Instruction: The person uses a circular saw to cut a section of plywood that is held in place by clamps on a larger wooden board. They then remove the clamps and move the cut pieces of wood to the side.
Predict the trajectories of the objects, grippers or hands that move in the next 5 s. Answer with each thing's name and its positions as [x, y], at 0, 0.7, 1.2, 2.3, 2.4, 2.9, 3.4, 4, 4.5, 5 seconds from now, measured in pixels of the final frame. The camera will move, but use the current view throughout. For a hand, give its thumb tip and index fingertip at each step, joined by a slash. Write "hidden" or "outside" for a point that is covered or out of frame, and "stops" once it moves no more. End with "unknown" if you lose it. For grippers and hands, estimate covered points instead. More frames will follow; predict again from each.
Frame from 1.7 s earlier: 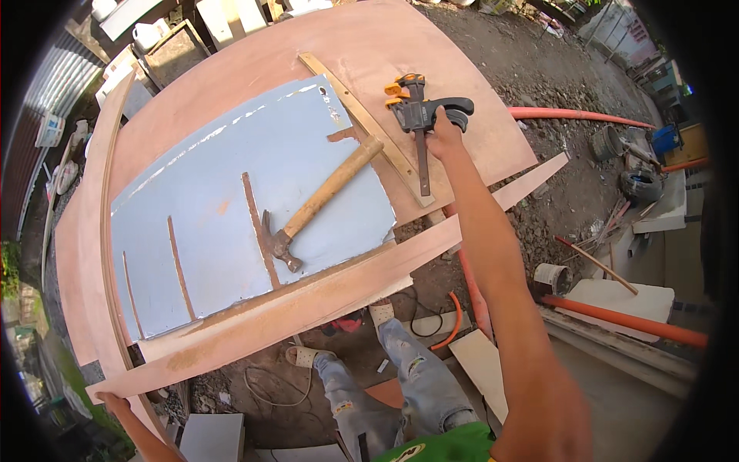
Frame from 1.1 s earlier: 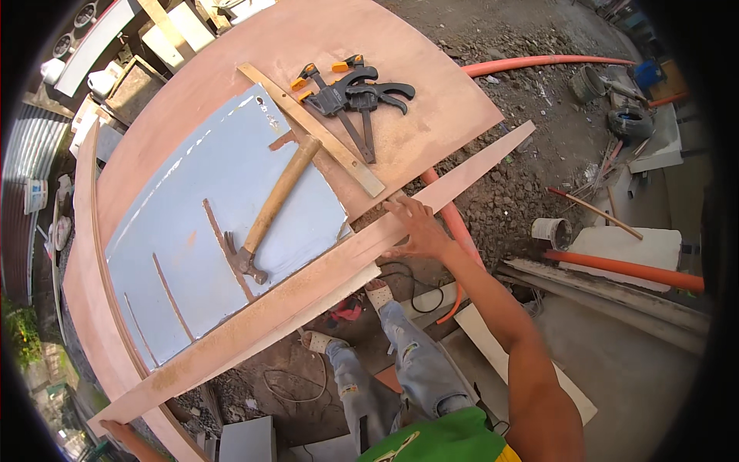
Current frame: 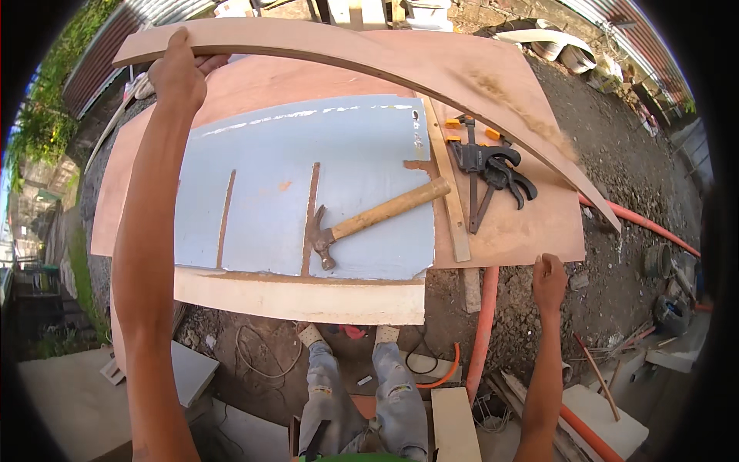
long narrow plywood strip: [398, 69] [278, 84] stops
cream-white plywood board: [294, 300] [294, 300] [288, 303] [326, 360] [339, 348] [420, 355] [420, 385] [320, 380] [305, 349] [254, 359]
left hand: [188, 29]/[194, 38] [221, 241]/[227, 247] [242, 256]/[253, 265] [243, 247]/[249, 253] [235, 247]/[243, 256] [324, 353]/[334, 361] [364, 379]/[368, 374] [191, 375]/[216, 351] [173, 413]/[174, 359] [162, 421]/[153, 364]
right hand: [539, 259]/[544, 257] [397, 349]/[388, 360] [302, 307]/[297, 301] [338, 393]/[341, 386] [354, 376]/[355, 371] [430, 376]/[428, 370] [456, 427]/[449, 420] [481, 405]/[469, 403] [508, 389]/[497, 390] [439, 423]/[437, 410]

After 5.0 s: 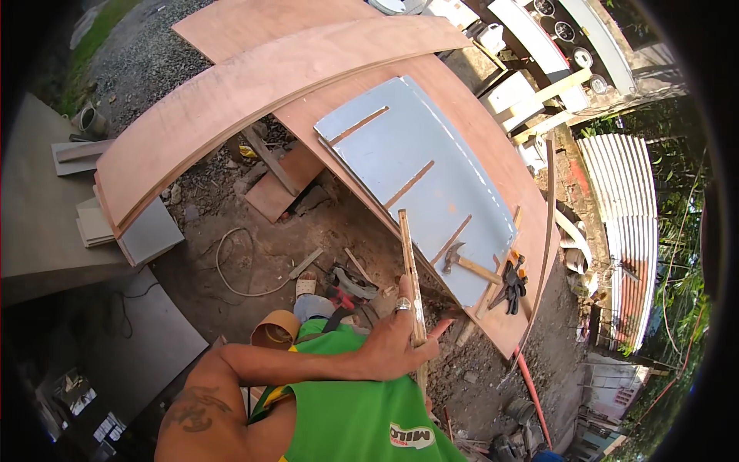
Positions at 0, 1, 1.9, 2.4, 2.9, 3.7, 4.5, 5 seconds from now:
cream-white plywood board: [413, 306] [388, 292] [392, 204] [404, 223] [399, 229] [408, 228] [418, 230] [423, 227]
left hand: [432, 341]/[393, 277] [281, 262]/[299, 211] [331, 294]/[299, 269] [383, 310]/[350, 297] [334, 283]/[323, 275] [346, 283]/[346, 283] [359, 297]/[345, 289] [360, 301]/[354, 298]
right hand: [431, 394]/[426, 387] [448, 394]/[442, 380] [457, 203]/[448, 208] [428, 292]/[427, 291] [403, 303]/[403, 306] [397, 295]/[390, 303] [436, 332]/[435, 339] [431, 326]/[428, 329]

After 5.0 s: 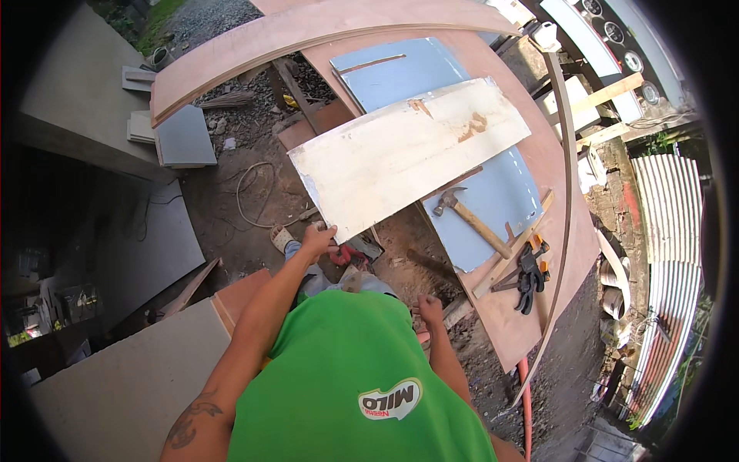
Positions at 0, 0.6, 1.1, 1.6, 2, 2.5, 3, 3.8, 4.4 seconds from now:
left hand: [337, 226]/[335, 227] [339, 228]/[337, 231] [335, 231]/[334, 231] [335, 231]/[331, 230] [335, 224]/[332, 223] [337, 226]/[334, 230] [310, 236]/[308, 244] [188, 194]/[177, 181] [164, 275]/[166, 288]
right hand: [419, 294]/[416, 299] [412, 297]/[409, 301] [409, 282]/[409, 286] [410, 287]/[408, 292] [407, 282]/[407, 285] [408, 284]/[407, 290] [399, 257]/[404, 270] [188, 190]/[190, 202] [118, 258]/[130, 266]

